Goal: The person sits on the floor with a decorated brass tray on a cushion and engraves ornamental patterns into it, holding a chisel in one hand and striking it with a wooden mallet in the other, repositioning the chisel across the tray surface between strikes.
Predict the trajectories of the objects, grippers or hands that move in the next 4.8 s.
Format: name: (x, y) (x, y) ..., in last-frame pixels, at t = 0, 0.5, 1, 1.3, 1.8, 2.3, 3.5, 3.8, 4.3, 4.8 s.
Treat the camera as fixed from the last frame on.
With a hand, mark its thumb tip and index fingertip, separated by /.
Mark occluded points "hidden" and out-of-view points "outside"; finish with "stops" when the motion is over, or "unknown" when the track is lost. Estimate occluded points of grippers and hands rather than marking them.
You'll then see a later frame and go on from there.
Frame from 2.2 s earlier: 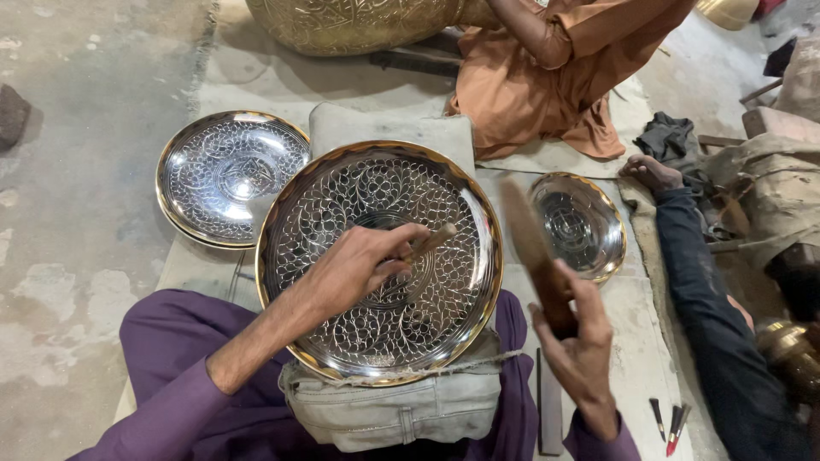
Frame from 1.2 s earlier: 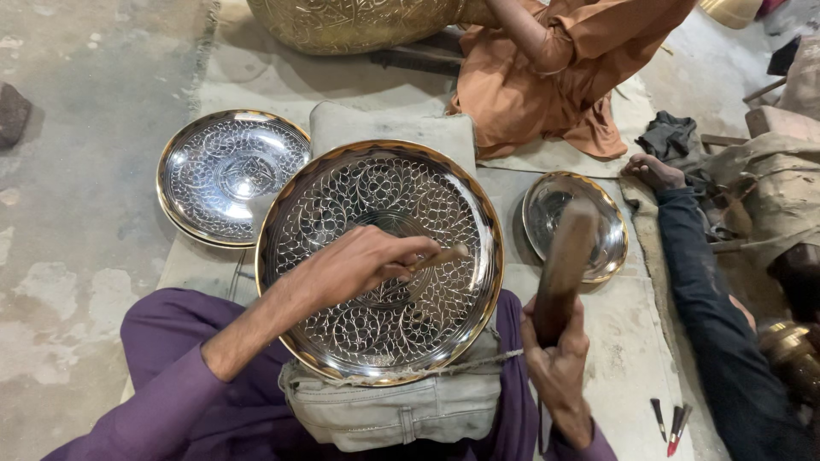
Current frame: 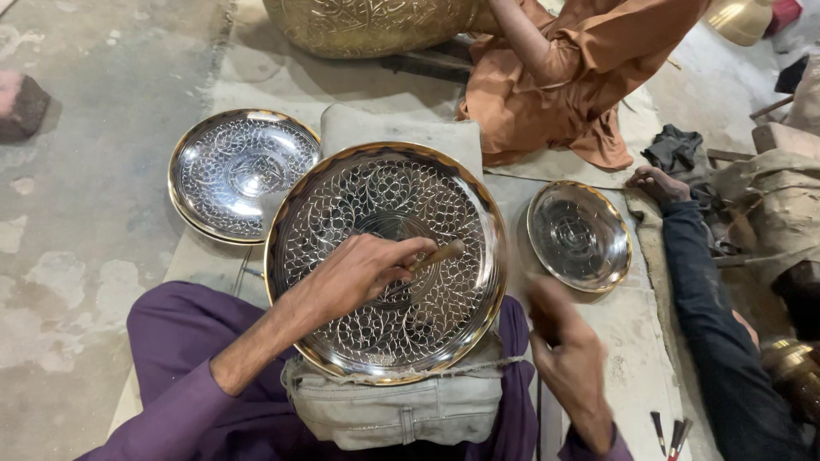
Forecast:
small engraving chisel: (436, 256) (335, 247) (363, 199) (377, 198) (401, 202) (406, 203) (367, 204) (382, 200) (375, 202) (361, 212)
long wooden mallet stick: (536, 282) (532, 243) (618, 318) (565, 287) (521, 170) (513, 164) (447, 142) (461, 125) (468, 142) (472, 167)
left hand: (400, 276)/(433, 243) (344, 264)/(333, 231) (370, 230)/(355, 182) (385, 231)/(371, 181) (392, 231)/(403, 189) (394, 230)/(408, 185) (381, 225)/(362, 193) (387, 227)/(379, 185) (381, 228)/(372, 192) (377, 227)/(358, 197)
right hand: (532, 327)/(537, 280) (504, 283)/(520, 264) (525, 347)/(553, 324) (483, 350)/(495, 333) (527, 238)/(542, 180) (547, 230)/(543, 157) (498, 155)/(461, 103) (519, 174)/(495, 99) (516, 183)/(477, 117) (506, 179)/(454, 141)

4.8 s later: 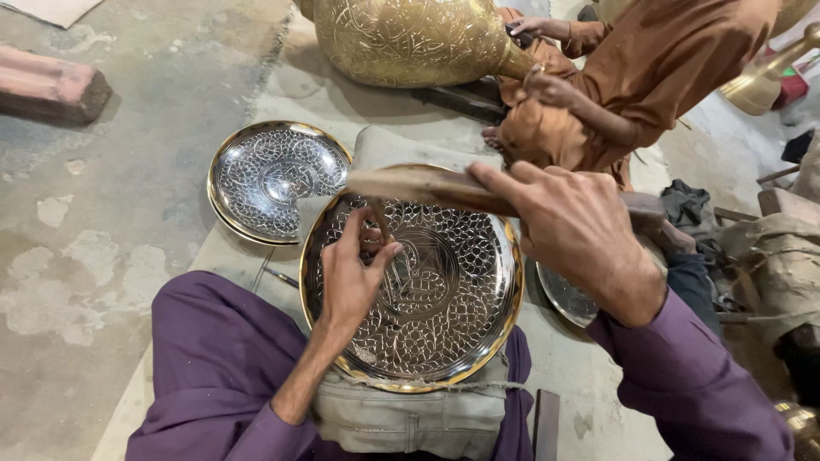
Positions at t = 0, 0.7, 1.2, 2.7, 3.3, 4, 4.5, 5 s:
small engraving chisel: (382, 227) (413, 225) (385, 227) (376, 235) (395, 230) (387, 236) (390, 239) (392, 240)
long wooden mallet stick: (493, 196) (509, 202) (485, 186) (428, 169) (463, 174) (471, 194) (461, 189) (445, 173)
left hand: (396, 242)/(380, 213) (404, 249)/(411, 210) (398, 247)/(387, 219) (396, 256)/(377, 232) (401, 253)/(393, 216) (401, 258)/(391, 234) (405, 262)/(390, 233) (400, 262)/(398, 236)
right hand: (524, 210)/(479, 170) (553, 230)/(512, 171) (501, 198)/(473, 155) (490, 187)/(446, 142) (512, 201)/(490, 142) (495, 189)/(451, 157) (502, 189)/(456, 155) (503, 207)/(473, 155)

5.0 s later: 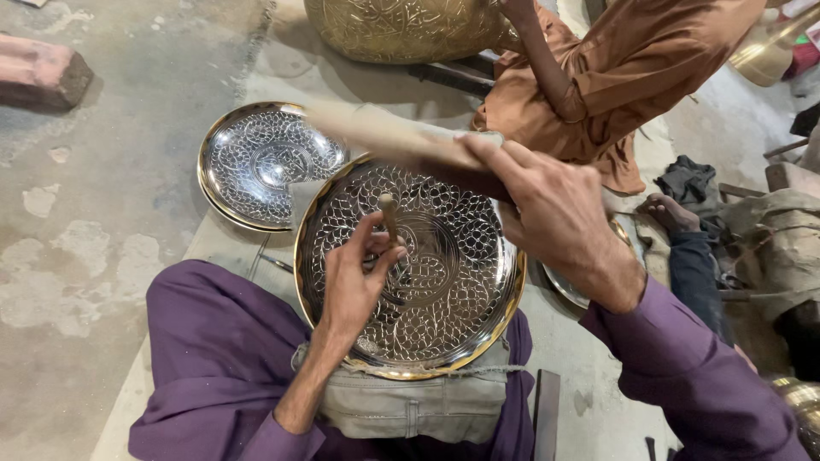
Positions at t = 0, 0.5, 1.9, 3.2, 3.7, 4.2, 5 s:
small engraving chisel: (389, 224) (376, 232) (391, 229) (284, 285) (26, 376) outside (271, 211)
long wooden mallet stick: (442, 154) (416, 158) (448, 164) (574, 260) (510, 307) (505, 292) (520, 267)
large engraved gold-rimmed tray: (410, 262) (410, 262) (410, 262) (410, 262) (397, 240) (390, 241) (393, 264)
left hand: (398, 246)/(395, 219) (400, 250)/(378, 226) (402, 254)/(389, 223) (305, 293)/(291, 271) (65, 373)/(63, 369) (9, 299)/(13, 272) (288, 244)/(274, 202)
right hand: (503, 188)/(471, 133) (495, 197)/(461, 135) (513, 216)/(492, 146) (526, 320)/(547, 279) (439, 330)/(456, 329) (426, 323)/(441, 324) (477, 313)/(490, 308)

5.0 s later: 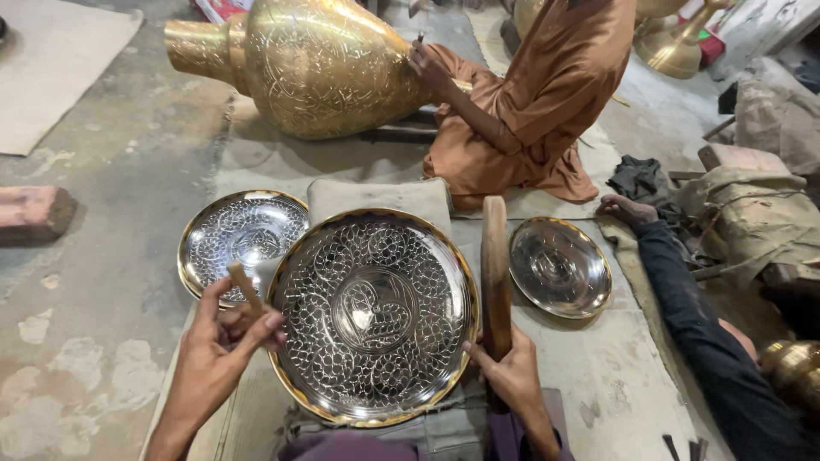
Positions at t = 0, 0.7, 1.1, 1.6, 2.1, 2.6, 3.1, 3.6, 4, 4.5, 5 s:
small engraving chisel: (249, 292) (324, 263) (291, 261) (270, 263) (306, 273) (320, 259) (378, 249) (392, 249) (394, 252) (407, 254) (419, 263)
long wooden mallet stick: (496, 292) (520, 271) (526, 283) (534, 303) (523, 313) (542, 321) (577, 358) (556, 323) (526, 307) (531, 301) (535, 303)
left hand: (269, 319)/(251, 283) (336, 291)/(321, 250) (312, 290)/(289, 250) (298, 294)/(268, 253) (325, 294)/(301, 261) (338, 293)/(319, 250) (383, 281)/(373, 231) (392, 281)/(388, 232) (395, 285)/(390, 238) (400, 286)/(407, 234) (406, 292)/(421, 248)
right hand: (467, 346)/(479, 338) (488, 323)/(499, 319) (490, 333)/(501, 332) (491, 356)/(503, 352) (489, 367)/(501, 362) (504, 375)/(515, 369) (477, 402)/(494, 391) (512, 373)/(525, 353) (516, 370)/(526, 341) (516, 366)/(539, 320) (518, 366)/(535, 329)

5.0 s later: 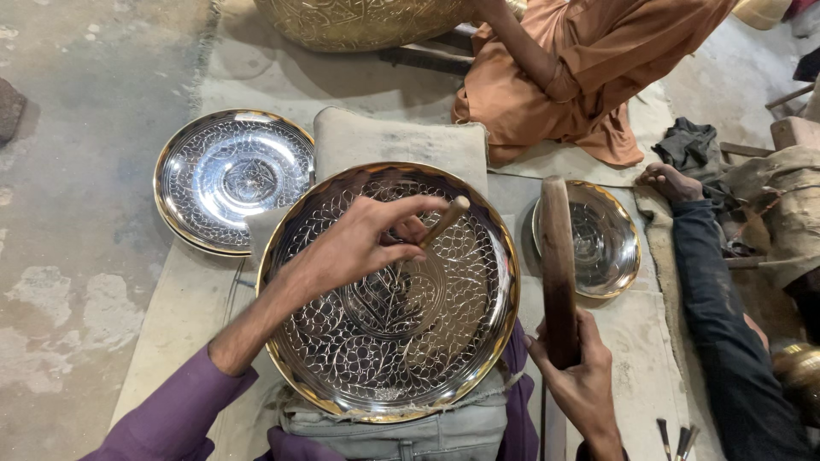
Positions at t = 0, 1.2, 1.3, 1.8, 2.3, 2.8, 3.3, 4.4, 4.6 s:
small engraving chisel: (441, 225) (460, 260) (460, 262) (460, 257) (447, 238) (429, 225) (413, 219) (376, 234) (375, 232)
long wooden mallet stick: (559, 279) (579, 282) (526, 285) (556, 276) (579, 226) (559, 171) (506, 153) (470, 138) (489, 166)
left hand: (422, 257)/(445, 209) (422, 268)/(461, 247) (423, 268)/(461, 251) (424, 262)/(464, 239) (415, 263)/(445, 223) (414, 253)/(429, 209) (402, 254)/(408, 212) (400, 250)/(382, 235) (400, 252)/(382, 234)
right hand: (529, 343)/(553, 307) (541, 328)/(564, 287) (545, 332)/(568, 289) (539, 323)/(563, 284) (551, 293)/(577, 237) (556, 259)/(563, 189) (562, 214)/(541, 149) (533, 177)/(502, 112) (517, 167)/(473, 127)

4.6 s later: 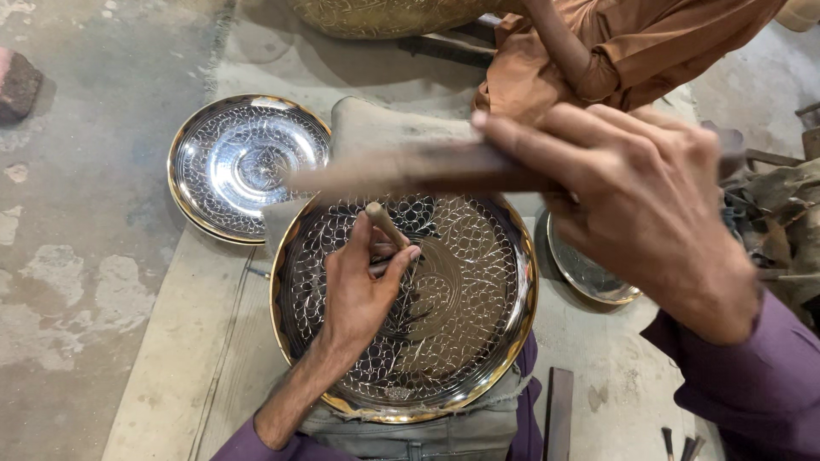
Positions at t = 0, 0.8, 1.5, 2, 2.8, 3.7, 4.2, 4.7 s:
small engraving chisel: (388, 227) (404, 221) (422, 223) (427, 220) (432, 222) (456, 242) (471, 252) (478, 262)
long wooden mallet stick: (512, 166) (511, 156) (539, 185) (557, 153) (525, 185) (540, 237) (572, 243) (554, 277)
left hand: (413, 248)/(395, 229) (422, 249)/(407, 219) (422, 248)/(421, 212) (429, 254)/(433, 211) (432, 258)/(430, 210) (438, 263)/(460, 221) (440, 268)/(478, 241) (433, 275)/(476, 252)
right hand: (542, 168)/(499, 125) (549, 176)/(515, 121) (565, 195)/(544, 147) (590, 218)/(590, 147) (582, 205)/(559, 152) (583, 279)/(591, 226) (569, 300)/(591, 263) (555, 314)/(575, 291)

